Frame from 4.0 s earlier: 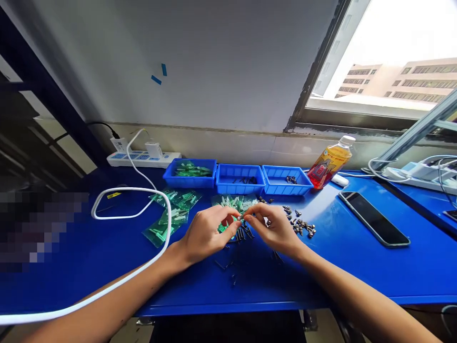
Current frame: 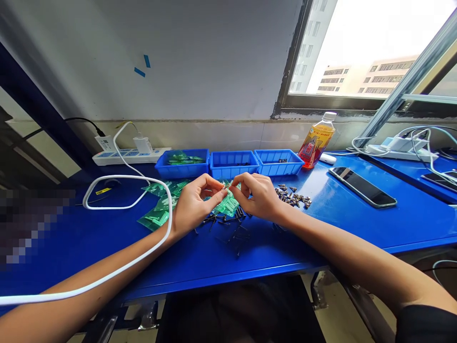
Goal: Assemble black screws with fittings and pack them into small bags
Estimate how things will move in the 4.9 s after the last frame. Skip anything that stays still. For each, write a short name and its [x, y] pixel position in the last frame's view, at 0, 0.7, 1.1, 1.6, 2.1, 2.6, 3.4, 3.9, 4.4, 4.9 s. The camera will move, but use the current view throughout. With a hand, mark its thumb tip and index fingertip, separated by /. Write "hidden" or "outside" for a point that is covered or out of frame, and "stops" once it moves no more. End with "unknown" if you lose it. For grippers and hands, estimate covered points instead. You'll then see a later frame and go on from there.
right hand: [232, 186]/[232, 189] [231, 186]/[231, 189] [230, 186]/[229, 186] [231, 187]/[229, 189] [230, 188]/[229, 188] [228, 190]/[227, 188] [226, 192]/[225, 188] stops

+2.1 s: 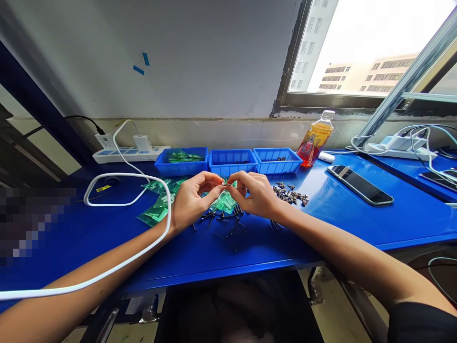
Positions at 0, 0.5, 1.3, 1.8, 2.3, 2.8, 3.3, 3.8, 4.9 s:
right hand: [228, 186]/[227, 186] [226, 188]/[225, 186] [225, 190]/[224, 186] [225, 192]/[225, 188] [226, 192]/[225, 189] [225, 192]/[225, 189] [226, 192]/[224, 187] [225, 194]/[224, 188] [222, 194]/[222, 188]

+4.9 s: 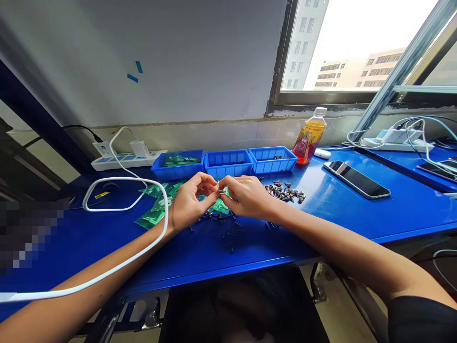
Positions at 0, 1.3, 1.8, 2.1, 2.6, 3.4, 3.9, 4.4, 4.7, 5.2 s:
small black screw with metal tip: hidden hidden hidden hidden hidden hidden hidden [267, 176] [245, 178] [226, 191]
left hand: [225, 194]/[215, 187] [224, 190]/[215, 184] [220, 192]/[219, 186] [219, 190]/[218, 187] [217, 188]/[218, 189] [219, 188]/[218, 196] [219, 192]/[220, 196] [216, 192]/[218, 196] [217, 193]/[220, 195] [224, 192]/[223, 196]
right hand: [218, 195]/[218, 188] [224, 189]/[220, 187] [220, 188]/[220, 187] [221, 188]/[220, 186] [222, 187]/[220, 186] [224, 184]/[222, 186] [281, 175]/[282, 175] [275, 179]/[266, 181] [251, 181]/[244, 184] [225, 196]/[224, 194]

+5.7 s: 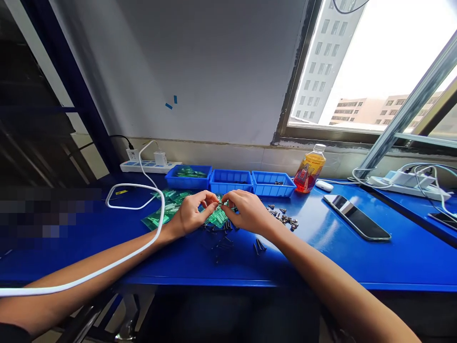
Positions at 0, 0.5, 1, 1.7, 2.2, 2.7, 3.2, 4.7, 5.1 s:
small black screw with metal tip: [221, 203] [220, 204] [219, 204] [219, 203] [216, 204] [218, 204] [234, 191] hidden hidden
tiny fitting: [218, 203] [218, 205] [217, 204] [216, 203] [213, 203] [214, 202] [213, 203] [220, 213] [220, 214]
left hand: [218, 204]/[218, 205] [223, 205]/[222, 208] [219, 203]/[218, 211] [221, 203]/[218, 210] [220, 202]/[215, 215] [217, 203]/[216, 210] [214, 203]/[212, 211] [217, 216]/[220, 219] [217, 215]/[220, 219]
right hand: [222, 208]/[221, 204] [221, 206]/[219, 205] [219, 207]/[219, 206] [220, 204]/[218, 204] [216, 209]/[218, 206] [216, 208]/[218, 201] [235, 190]/[235, 190] [238, 223]/[233, 223] [240, 216]/[232, 216]

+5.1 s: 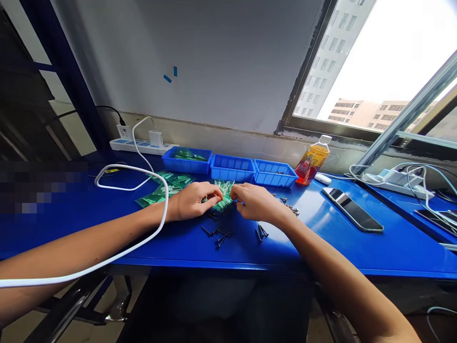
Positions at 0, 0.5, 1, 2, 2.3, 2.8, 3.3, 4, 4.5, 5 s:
long black screw: [233, 200] [227, 195] [225, 197] [225, 199] [222, 196] [221, 198] stops
right hand: [241, 201]/[233, 201] [233, 198]/[225, 198] [233, 199]/[222, 201] [231, 197]/[225, 202] [229, 196]/[223, 202] [228, 197]/[222, 204] [226, 198]/[219, 204] stops

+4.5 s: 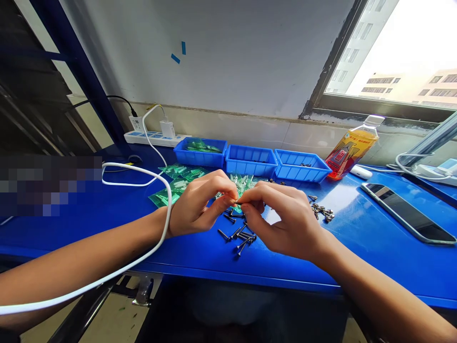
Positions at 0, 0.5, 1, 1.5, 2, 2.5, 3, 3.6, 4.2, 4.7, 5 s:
long black screw: [239, 202] [240, 204] [240, 202] [240, 203] [242, 207] [243, 211] [248, 224] [246, 228] [244, 223] [248, 219] [251, 223]
tiny fitting: [236, 201] [237, 202] [238, 201] [237, 202] [239, 205] [240, 209] [240, 222] [241, 225] [238, 222] [243, 218] [244, 223]
left hand: [237, 201]/[238, 204] [237, 201]/[239, 205] [235, 199]/[239, 204] [234, 199]/[238, 203] [238, 205]/[240, 207] [242, 207]/[239, 210] [241, 219]/[239, 222] [244, 224]/[240, 219] [240, 219]/[234, 217] [240, 222]/[241, 221] [241, 221]/[241, 224]
right hand: [247, 204]/[240, 212] [246, 206]/[240, 213] [247, 204]/[244, 213] [247, 205]/[242, 212] [249, 206]/[243, 215] [251, 210]/[241, 217] [251, 222]/[239, 231] [253, 231]/[239, 239] [248, 225]/[235, 229] [253, 219]/[243, 228] [254, 223]/[245, 234]

